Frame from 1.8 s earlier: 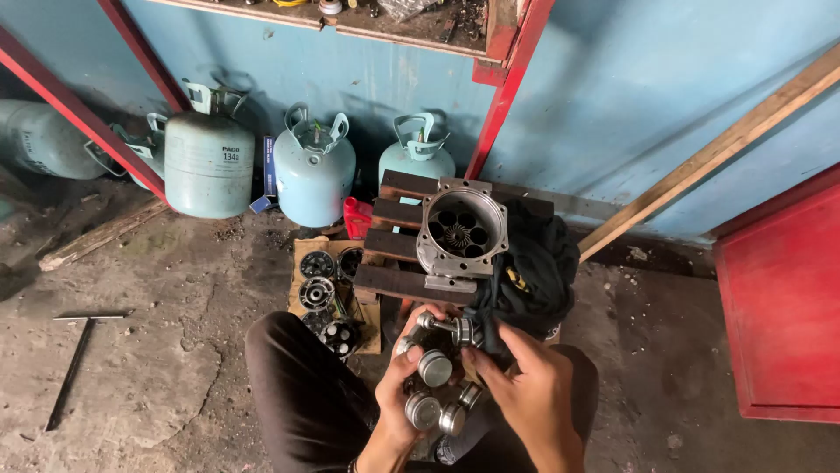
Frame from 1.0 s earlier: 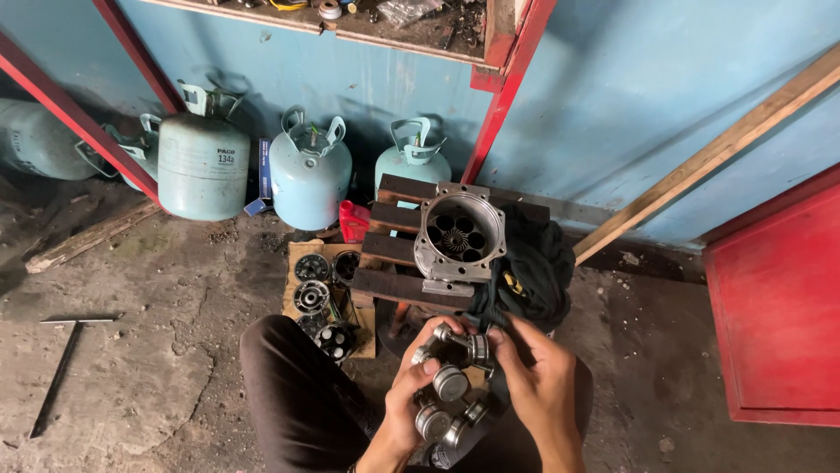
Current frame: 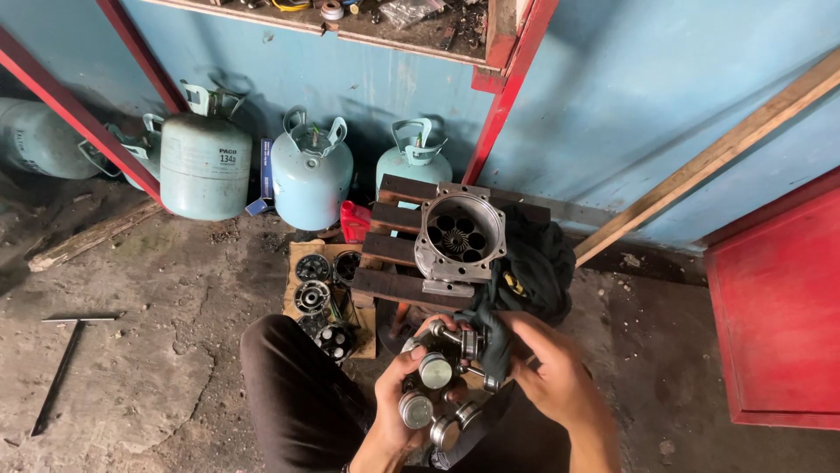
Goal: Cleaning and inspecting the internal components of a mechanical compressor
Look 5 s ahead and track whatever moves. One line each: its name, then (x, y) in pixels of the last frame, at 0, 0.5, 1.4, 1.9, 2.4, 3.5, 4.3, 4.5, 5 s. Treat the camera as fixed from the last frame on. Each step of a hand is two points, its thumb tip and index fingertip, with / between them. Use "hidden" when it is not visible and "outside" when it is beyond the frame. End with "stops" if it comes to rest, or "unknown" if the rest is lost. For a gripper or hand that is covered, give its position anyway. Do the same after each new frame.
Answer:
left hand: (421, 347)/(453, 324) (420, 348)/(450, 322) (417, 345)/(449, 317) (426, 353)/(456, 326) (421, 349)/(452, 324) (449, 375)/(471, 339) (446, 372)/(472, 339) (447, 374)/(476, 340) (451, 381)/(479, 345)
right hand: (496, 359)/(495, 315) (489, 350)/(487, 326) (500, 371)/(488, 318) (495, 352)/(488, 326) (520, 349)/(519, 322) (470, 360)/(493, 347) (513, 365)/(498, 339) (499, 359)/(499, 352) (499, 373)/(504, 352)

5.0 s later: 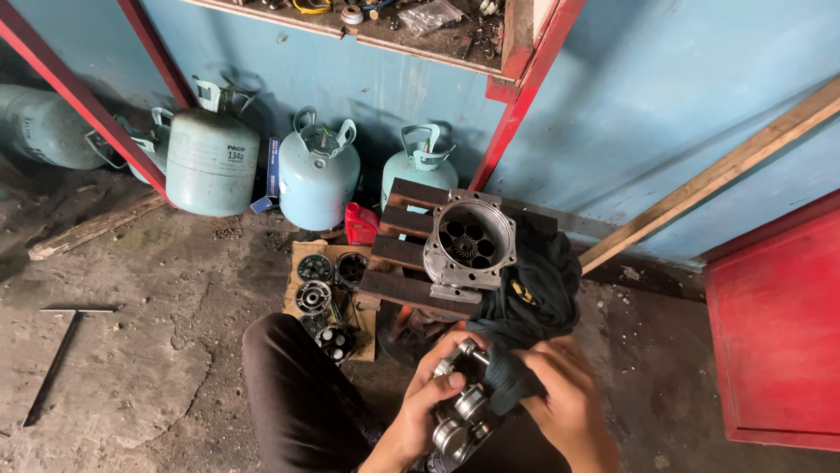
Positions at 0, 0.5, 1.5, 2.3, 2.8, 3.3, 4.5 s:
metal wobble plate with pistons: (461, 397) (462, 392) (455, 384) (452, 375) (445, 368) (442, 366) (431, 361)
dark cleaning cloth: (529, 309) (529, 316) (551, 315) hidden hidden (540, 330) (530, 288)
left hand: (459, 386)/(487, 351) (459, 382)/(482, 346) (430, 355)/(459, 327) (406, 331)/(454, 317) (402, 317)/(468, 304) (395, 322)/(456, 303) (414, 370)/(411, 307)
right hand: (505, 380)/(510, 359) (507, 395)/(497, 343) (576, 344)/(569, 334) unknown

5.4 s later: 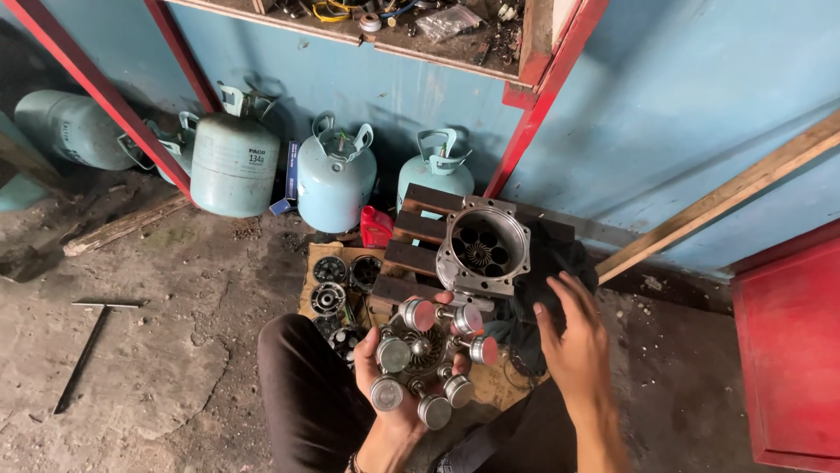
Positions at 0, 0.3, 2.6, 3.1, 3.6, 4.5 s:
metal wobble plate with pistons: (430, 357) (434, 356) (513, 412) (528, 416) (527, 420) (552, 393)
left hand: (376, 328)/(422, 300) (379, 327)/(429, 303) (531, 389)/(538, 321) (528, 398)/(540, 332) (516, 398)/(532, 328) (433, 362)/(424, 325)
right hand: (537, 307)/(551, 281) (529, 339)/(542, 312) (559, 408)/(542, 383) unknown

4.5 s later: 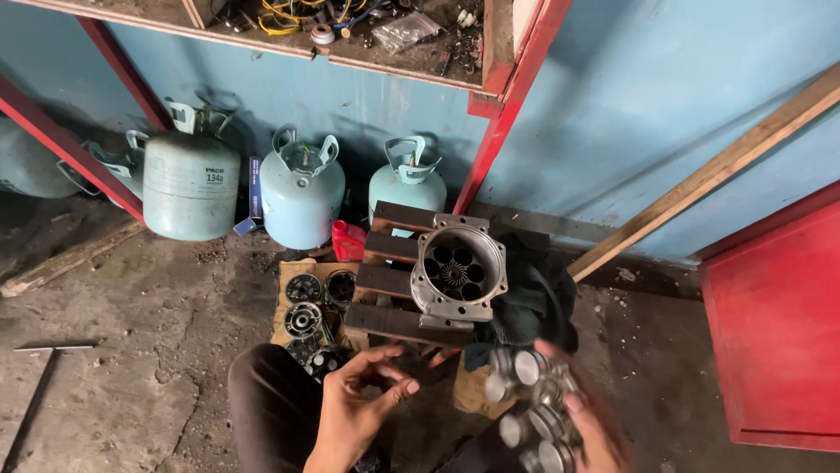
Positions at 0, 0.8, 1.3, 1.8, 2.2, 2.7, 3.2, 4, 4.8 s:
metal wobble plate with pistons: (538, 407) (472, 258) (470, 260) (467, 251) (468, 245) stops
left hand: (415, 388)/(403, 349) (487, 335)/(431, 231) (479, 314)/(453, 238) (482, 314)/(446, 208) (479, 311)/(454, 201) (454, 281)/(448, 252) (461, 282)/(448, 261) (479, 304)/(440, 257) (473, 299)/(452, 288)
right hand: (569, 397)/(537, 345) (464, 280)/(465, 221) (452, 274)/(449, 218) (450, 268)/(450, 210) (442, 261)/(453, 200) (460, 258)/(458, 196) (457, 267)/(457, 201) (455, 275)/(464, 191) (451, 269)/(472, 190)

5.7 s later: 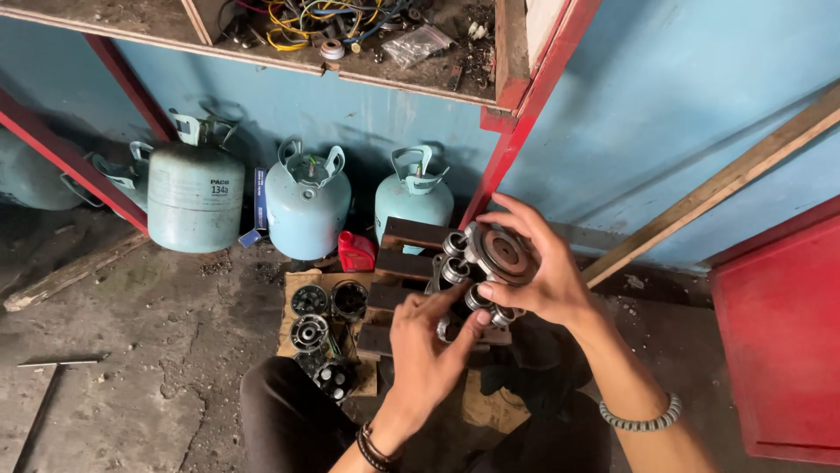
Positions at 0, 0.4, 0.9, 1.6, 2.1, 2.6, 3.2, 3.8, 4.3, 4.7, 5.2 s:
metal wobble plate with pistons: (488, 267) (486, 268) (483, 264) (475, 268) (470, 273) (464, 275) (464, 276) (468, 278) (484, 280) stops
left hand: (487, 316)/(461, 287) (489, 320)/(478, 291) (489, 319)/(483, 285) (501, 334)/(485, 292) (489, 330)/(486, 311) (486, 327)/(487, 314) (482, 328)/(482, 312) (483, 326)/(484, 302) (478, 325)/(478, 302) (482, 324)/(473, 311) (478, 326)/(471, 308)
right hand: (486, 296)/(493, 200) (484, 301)/(489, 202) (473, 296)/(482, 205) (468, 296)/(460, 227) (461, 293)/(454, 232) (454, 293)/(446, 235) (456, 296)/(446, 237) (461, 298)/(449, 237) (481, 305)/(462, 242) (483, 314)/(461, 246) (484, 316)/(462, 248)

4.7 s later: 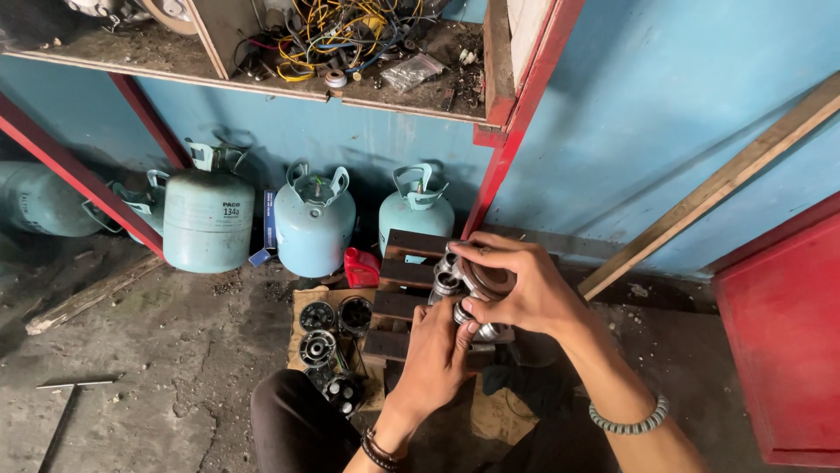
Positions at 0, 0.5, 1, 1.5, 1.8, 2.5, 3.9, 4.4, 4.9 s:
metal wobble plate with pistons: (476, 282) (477, 283) (477, 263) (469, 239) (470, 241) (468, 252) (483, 257) (481, 262) (471, 277)
left hand: (475, 322)/(467, 311) (471, 324)/(465, 308) (467, 324)/(444, 289) (514, 294)/(482, 260) (495, 296)/(493, 270) (488, 299)/(489, 285) (484, 303)/(473, 257) (456, 276)/(450, 227) (406, 281)/(398, 279)
right hand: (475, 311)/(453, 249) (476, 314)/(454, 251) (463, 283)/(457, 214) (439, 230)/(454, 208) (439, 232)/(458, 218) (442, 244)/(467, 228) (451, 255)/(466, 211) (458, 278)/(459, 218) (453, 302)/(454, 244)

